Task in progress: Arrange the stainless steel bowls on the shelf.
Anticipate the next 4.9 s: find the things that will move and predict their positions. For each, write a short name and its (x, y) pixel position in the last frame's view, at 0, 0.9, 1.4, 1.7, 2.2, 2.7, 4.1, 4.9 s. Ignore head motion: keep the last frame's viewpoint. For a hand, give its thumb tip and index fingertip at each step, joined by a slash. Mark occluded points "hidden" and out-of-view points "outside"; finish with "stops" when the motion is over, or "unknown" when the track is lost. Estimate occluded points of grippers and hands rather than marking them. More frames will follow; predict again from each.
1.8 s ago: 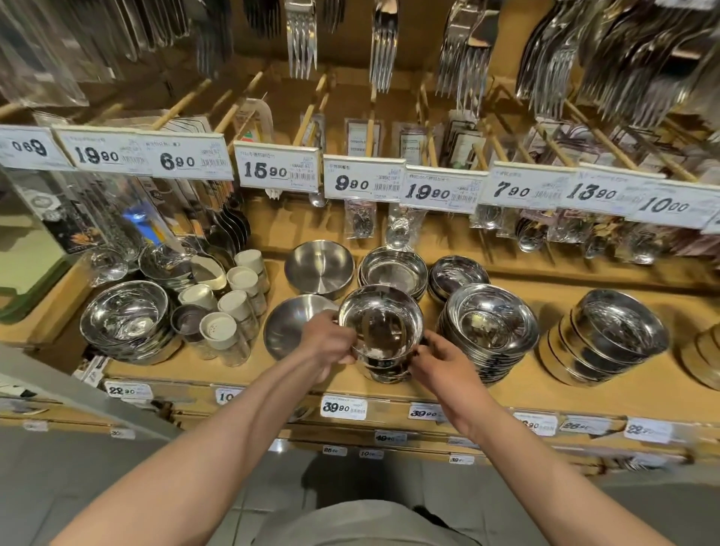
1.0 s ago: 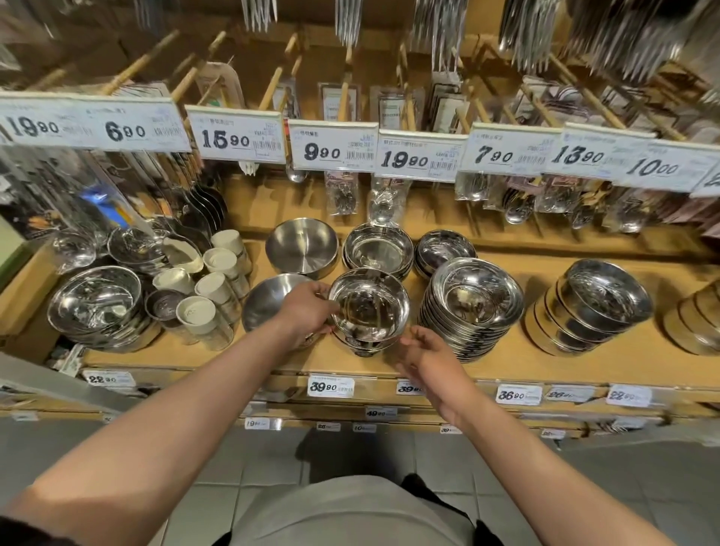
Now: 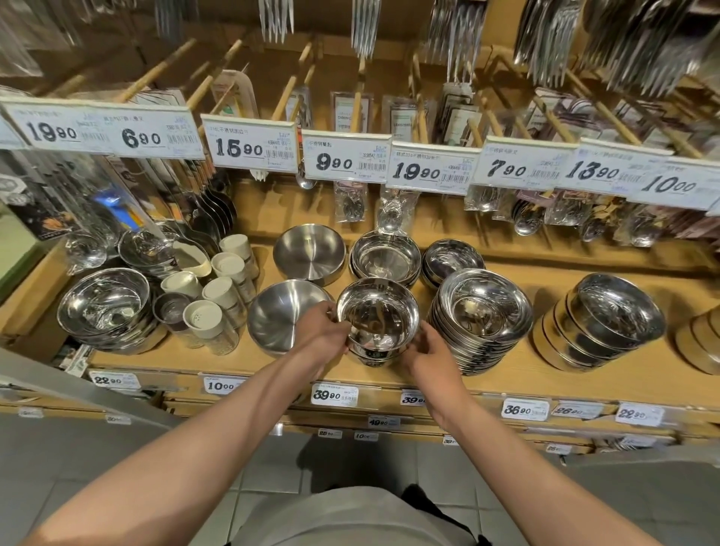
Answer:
stack of large polished steel bowls: (377, 320) (375, 342) stops
large polished steel bowl: (385, 257) (385, 257) (385, 257) (385, 257) (377, 250) (346, 254) (285, 277) (368, 298)
small polished steel bowl with dark sticker: (453, 259) (453, 259) (453, 259) (453, 259) (453, 259) (455, 262) (412, 254) (468, 290)
left hand: (348, 325)/(344, 312) (344, 273)/(343, 280) (363, 266)/(351, 269) (359, 269)/(353, 266) (348, 253)/(341, 254) (311, 255)/(310, 249) (249, 295)/(245, 285) (336, 321)/(347, 311)
right hand: (400, 355)/(401, 320) (439, 316)/(434, 301) (503, 249)/(498, 254) (488, 254)/(485, 249) (478, 266)/(479, 263) (475, 260)/(482, 264) (445, 253)/(453, 264) (505, 314)/(495, 316)

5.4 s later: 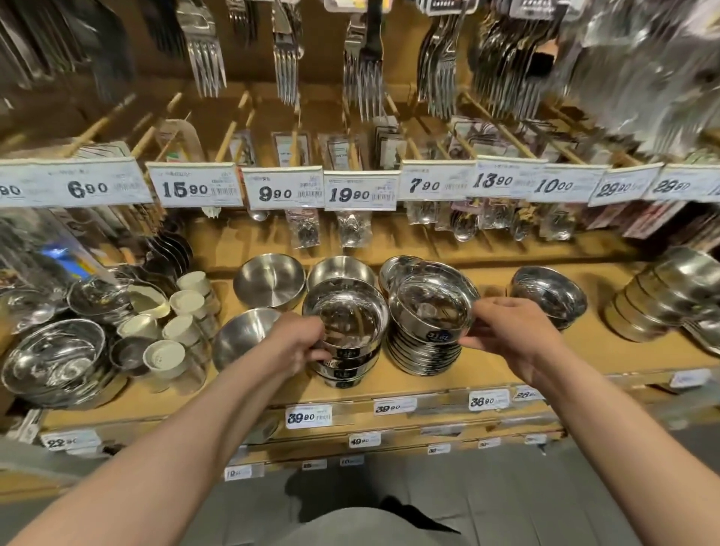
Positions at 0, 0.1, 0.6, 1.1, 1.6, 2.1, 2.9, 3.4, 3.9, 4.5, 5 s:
small polished steel bowl with dark sticker: (433, 302) (431, 300) (422, 306) (431, 313) (460, 315) (397, 271) (351, 271) (376, 262) (371, 270) (372, 280) (377, 273)
shallow wide-rimmed steel bowl: (399, 271) (399, 271) (399, 271) (399, 271) (399, 271) (399, 271) (404, 277) (432, 251) (446, 273) (436, 302) (434, 306)
left hand: (318, 339)/(327, 332) (316, 339)/(324, 333) (318, 345)/(320, 335) (300, 303)/(277, 287) (434, 322)/(431, 322) (380, 284)/(384, 287) (329, 273)/(325, 276) (357, 264)/(358, 267) (353, 280)/(355, 283) (352, 292)/(360, 295) (357, 284)/(359, 288)
right hand: (466, 317)/(461, 320) (463, 316)/(457, 319) (454, 325)/(451, 323) (461, 325)/(455, 326) (499, 317)/(491, 324) (474, 260)/(471, 265) (429, 271)/(429, 276) (457, 247)/(453, 244) (478, 288)/(477, 281) (460, 310)/(469, 311) (473, 310)/(474, 306)

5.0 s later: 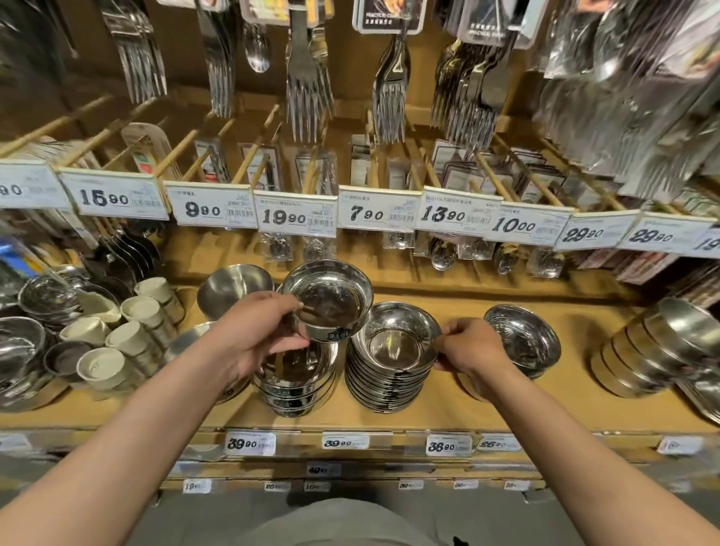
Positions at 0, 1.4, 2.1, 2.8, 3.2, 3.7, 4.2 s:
small polished steel bowl with dark sticker: (327, 299) (635, 333) (538, 317) (516, 325) (513, 326) (563, 326) (571, 327)
stack of small polished steel bowls: (515, 347) (515, 347) (515, 347) (515, 347) (517, 370) (557, 369) (548, 360)
left hand: (302, 309)/(305, 314) (616, 327)/(629, 335) (503, 311)/(516, 317) (487, 313)/(497, 320) (488, 328)/(488, 340) (545, 324)/(541, 338) (475, 402)/(488, 406)
right hand: (435, 347)/(437, 343) (679, 343)/(662, 329) (574, 311)/(571, 303) (549, 325)/(539, 315) (559, 325)/(549, 321) (605, 334)/(591, 334) (550, 406)/(532, 421)

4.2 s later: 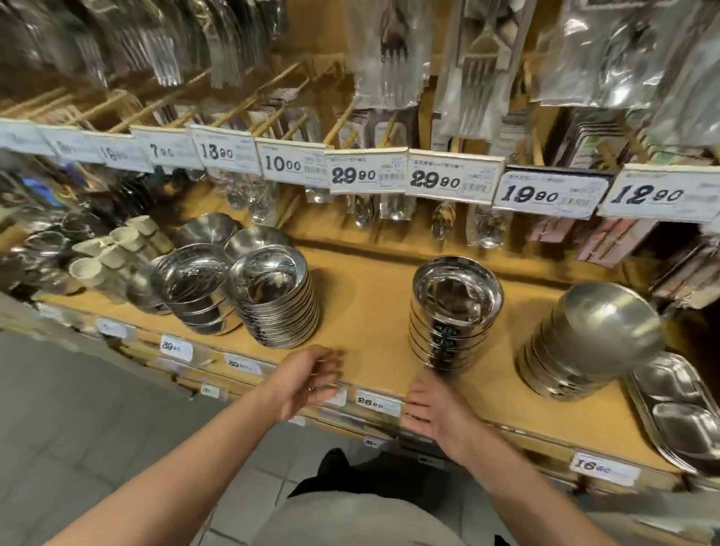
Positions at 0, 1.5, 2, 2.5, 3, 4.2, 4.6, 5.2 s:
stack of large polished steel bowls: (204, 308) (204, 308) (204, 308) (213, 300) (199, 294) stops
large polished steel bowl: (193, 277) (193, 277) (193, 277) (220, 277) (215, 274) stops
brushed steel bowl: (207, 230) (207, 230) (207, 230) (207, 230) (207, 230) (210, 230) (198, 244) (161, 268)
brushed steel bowl: (257, 240) (257, 240) (257, 240) (257, 240) (257, 240) (264, 235) (262, 227) (199, 242)
left hand: (329, 351)/(344, 359) (282, 328)/(295, 310) (144, 290)/(160, 292) (188, 273)/(206, 273) (167, 235)/(175, 231) (192, 228)/(187, 232) (167, 244)/(172, 245) (135, 274)/(133, 271)
right hand: (414, 376)/(404, 389) (327, 358)/(322, 359) (252, 284)/(260, 287) (266, 287)/(255, 291) (278, 251)/(276, 255) (282, 245)/(278, 248) (275, 235)/(279, 241) (216, 259)/(215, 262)

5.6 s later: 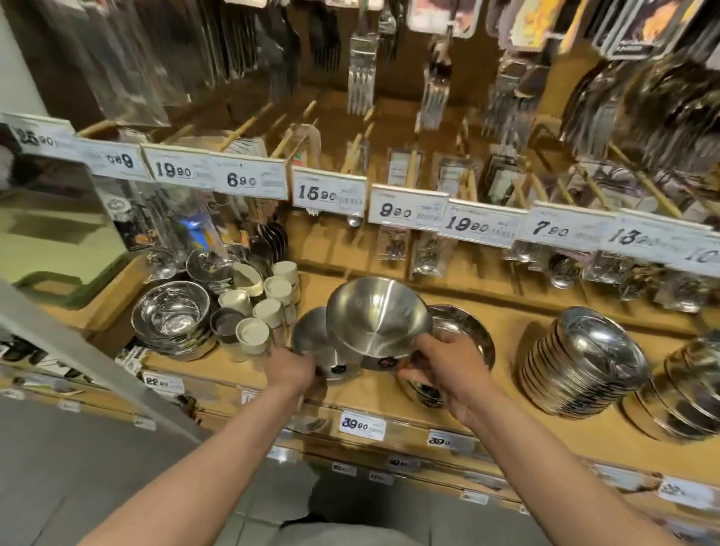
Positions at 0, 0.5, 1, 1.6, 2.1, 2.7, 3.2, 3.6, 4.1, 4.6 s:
brushed steel bowl: (321, 341) (324, 353) (329, 362) stops
brushed steel bowl: (378, 322) (335, 323) stops
left hand: (319, 349)/(296, 342) (301, 354)/(304, 342) (315, 324)/(310, 328) (309, 339)/(307, 334) (317, 344)/(304, 338) (315, 343)/(301, 336) (298, 326)/(296, 316) (290, 319)/(295, 314) (296, 314)/(301, 309) (290, 317)/(296, 323)
right hand: (409, 342)/(403, 339) (362, 326)/(370, 325) (353, 333)/(368, 337) (355, 331)/(356, 338) (355, 337)/(359, 335) (361, 337)/(362, 334) (361, 333)/(371, 324) (359, 331)/(367, 327) (362, 329)/(368, 325) (371, 322)/(365, 331)

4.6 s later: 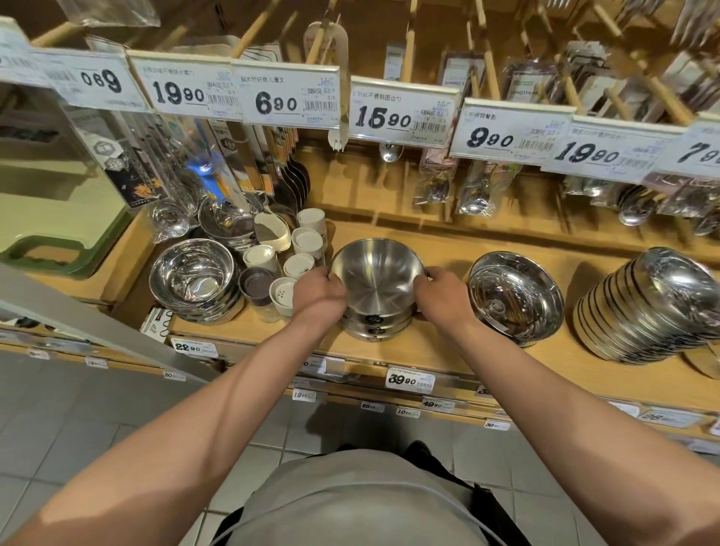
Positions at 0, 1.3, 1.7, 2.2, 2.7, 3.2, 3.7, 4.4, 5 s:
left hand: (328, 274)/(332, 279) (331, 274)/(334, 282) (332, 272)/(339, 272) (342, 263)/(360, 274) (350, 276)/(346, 278) (350, 281)/(349, 277) (344, 273)/(343, 282) (348, 270)/(343, 279) (368, 299)/(369, 297)
right hand: (420, 276)/(412, 285) (421, 275)/(415, 281) (424, 278)/(400, 281) (425, 284)/(417, 275) (425, 284)/(415, 282) (427, 284)/(417, 286) (430, 283)/(421, 286) (428, 281)/(423, 284) (517, 331)/(508, 330)

